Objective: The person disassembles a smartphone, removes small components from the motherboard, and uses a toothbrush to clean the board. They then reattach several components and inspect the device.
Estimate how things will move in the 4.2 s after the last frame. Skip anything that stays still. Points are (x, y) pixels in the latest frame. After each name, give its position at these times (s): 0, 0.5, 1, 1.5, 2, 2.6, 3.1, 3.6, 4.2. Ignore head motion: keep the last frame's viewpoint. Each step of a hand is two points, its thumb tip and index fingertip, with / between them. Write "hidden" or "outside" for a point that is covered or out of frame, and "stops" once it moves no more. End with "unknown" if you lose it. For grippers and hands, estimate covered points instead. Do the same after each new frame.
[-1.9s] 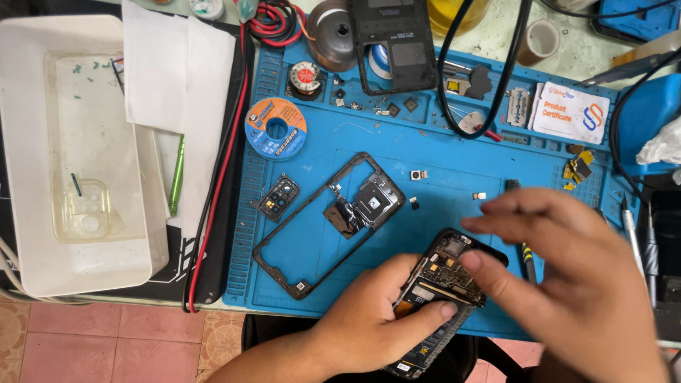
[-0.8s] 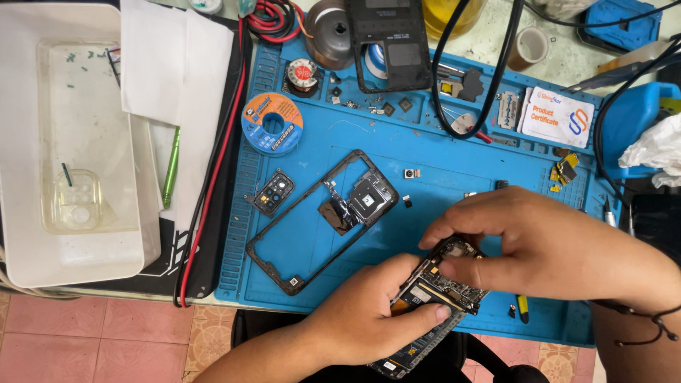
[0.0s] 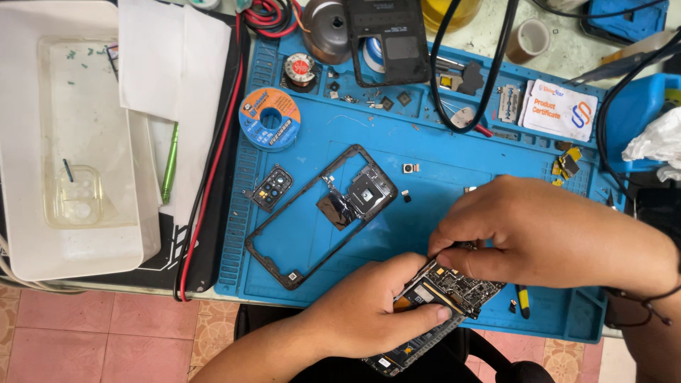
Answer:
opened smartphone with exposed motherboard: (434, 305) (434, 307) (437, 301) (440, 299) (442, 295) (445, 294) (436, 299) (430, 296) (423, 294)
large square camera module: (411, 168) (411, 168) (411, 168) (411, 168) (411, 168) (411, 168) (411, 169) (451, 175) hidden
left hand: (441, 318)/(440, 291) (444, 319)/(442, 294) (444, 311)/(435, 289) (444, 319)/(428, 299) (449, 320)/(433, 303) (449, 317)/(436, 299) (441, 305)/(443, 276) (435, 302)/(438, 272) (433, 301)/(435, 263)
right hand: (448, 267)/(437, 260) (450, 270)/(442, 268) (453, 287)/(438, 254) (446, 286)/(436, 263) (457, 285)/(450, 274) (448, 280)/(445, 269) (424, 177)/(403, 161) (451, 193)/(455, 176) (460, 268)/(453, 240)

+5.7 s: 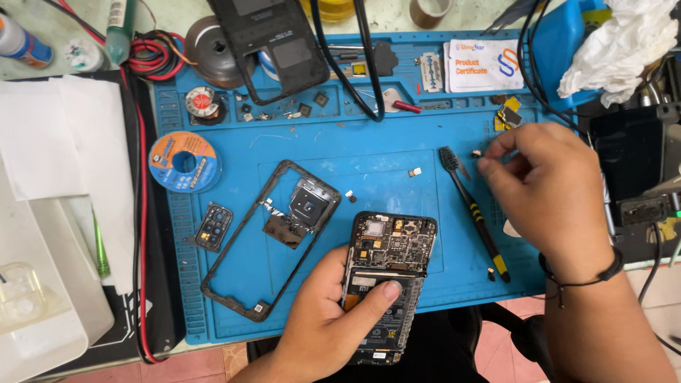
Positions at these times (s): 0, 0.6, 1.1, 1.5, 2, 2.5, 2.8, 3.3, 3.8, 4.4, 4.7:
opened smartphone with exposed motherboard: (385, 287) (401, 296) (401, 299) (403, 295) (402, 296) (396, 294) (393, 294) (392, 294) (388, 292) stops
black and yellow toothbrush: (475, 213) (513, 199) (522, 255) (517, 256) (522, 235) (511, 235) (507, 239) (512, 205) (503, 161) (490, 147) (490, 141)
left hand: (392, 288)/(392, 257) (405, 304)/(404, 266) (403, 306)/(402, 270) (409, 303)/(406, 265) (407, 304)/(405, 267) (401, 302)/(398, 262) (398, 302)/(396, 260) (396, 302)/(395, 265) (395, 297)/(395, 259) stops
right hand: (485, 164)/(496, 153) (512, 212)/(512, 189) (516, 279)/(477, 247) (500, 271)/(463, 241) (512, 263)/(469, 227) (508, 273)/(463, 233) (501, 263)/(453, 232) (498, 234)/(456, 204) (417, 234)/(405, 201) (415, 237)/(405, 217) (411, 235)/(407, 204)

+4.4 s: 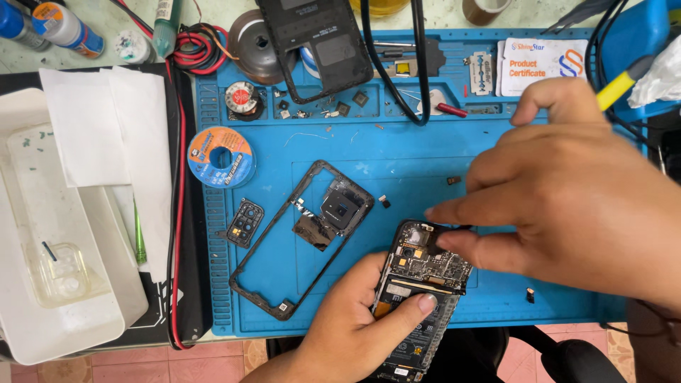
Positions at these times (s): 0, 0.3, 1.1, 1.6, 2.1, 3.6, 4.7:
opened smartphone with exposed motherboard: (419, 297) (418, 295) (421, 304) (417, 312) (417, 311) (421, 302) (422, 295)
black and yellow toothbrush: (548, 154) (550, 149) (531, 196) (499, 234) (610, 232) stops
small silver camera module: (453, 180) (453, 180) (453, 180) (453, 180) (454, 184) (439, 188) (439, 188)
small black plastic bracket: hidden hidden hidden hidden hidden (500, 224) (443, 223)
left hand: (428, 302)/(429, 265) (425, 301)/(428, 263) (423, 312)/(427, 271) (420, 322)/(421, 281) (422, 320)/(423, 280) (427, 310)/(427, 269) (429, 304)/(431, 266)
right hand: (453, 245)/(444, 223) (449, 242)/(447, 210) (548, 213)/(550, 195) (508, 238)/(518, 222) (461, 198)/(458, 183) (515, 249)/(515, 222) (462, 246)/(458, 231)

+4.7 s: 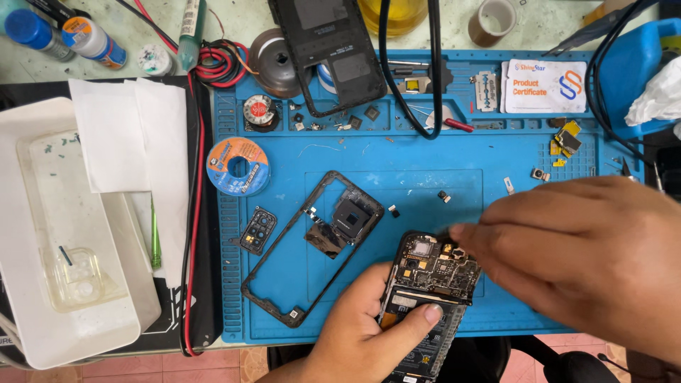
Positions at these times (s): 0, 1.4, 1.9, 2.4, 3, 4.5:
opened smartphone with exposed motherboard: (426, 305) (430, 319) (418, 321) (424, 316) (436, 307) (426, 310)
small silver camera module: (444, 196) (444, 196) (444, 196) hidden hidden (552, 276)
small black plastic bracket: (448, 233) (478, 260) hidden hidden hidden (549, 221)
left hand: (433, 314)/(434, 276) (433, 332)/(435, 290) (422, 332)/(423, 290) (431, 326)/(429, 282) (449, 317)/(445, 280) (433, 319)/(430, 275)
right hand: (467, 256)/(463, 241) (499, 275)/(492, 256) (462, 228)/(461, 204) (457, 225)/(450, 203) (476, 267)/(474, 242) (553, 287)/(569, 268)

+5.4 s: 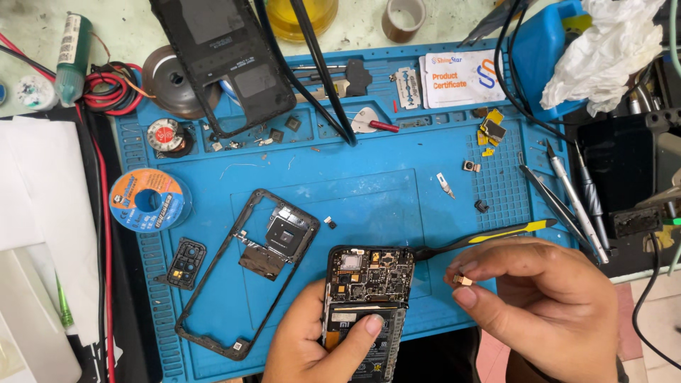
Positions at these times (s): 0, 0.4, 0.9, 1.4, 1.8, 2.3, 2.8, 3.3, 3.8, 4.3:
opened smartphone with exposed motherboard: (364, 316) (362, 321) (354, 323) (346, 329) (335, 329) (322, 333) (324, 333) (352, 331) (395, 348) (380, 346)
small silver camera module: (462, 280) (465, 252) (469, 225) (461, 224) stops
small black camera module with copper flex: (482, 295) (482, 295) (482, 295) (480, 300) (492, 295) (507, 288) (524, 280) (540, 174) stops
left hand: (373, 322)/(367, 276) (371, 326)/(364, 277) (365, 326)/(355, 277) (356, 333)/(344, 289) (343, 336)/(331, 296) (331, 342)/(316, 306) (332, 343)/(319, 308) (357, 341)/(352, 292) (386, 375)/(394, 333) (372, 366)/(378, 321)
right hand: (463, 297)/(475, 274) (468, 234)/(473, 222) (472, 235)/(471, 214) (485, 315)/(478, 293) (487, 310)/(487, 295) (493, 299)/(499, 289) (527, 284)/(533, 271) (546, 206)/(554, 199) (451, 218)/(457, 200) (331, 232)/(321, 217)

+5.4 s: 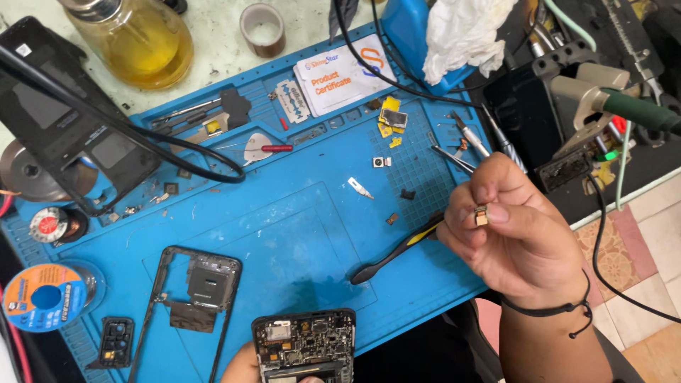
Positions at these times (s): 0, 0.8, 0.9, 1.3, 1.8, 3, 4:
opened smartphone with exposed motherboard: (305, 354) (320, 352) (328, 346) (342, 324) (348, 320) (356, 305) (371, 311)
small black camera module with silver connector: (481, 216) (480, 205) (489, 200) (482, 197) (444, 252) hidden hidden
left hand: (318, 364)/(310, 328) (328, 355)/(311, 322) (334, 357)/(316, 311) (350, 330)/(336, 287) (353, 329)/(342, 286) (369, 309)/(353, 269) (376, 322)/(368, 293)
right hand: (497, 210)/(493, 205) (504, 203)/(502, 202) (514, 198)/(512, 199) (510, 195)/(508, 186) (474, 247)/(462, 230) (362, 273)/(360, 257) (381, 277)/(364, 237)

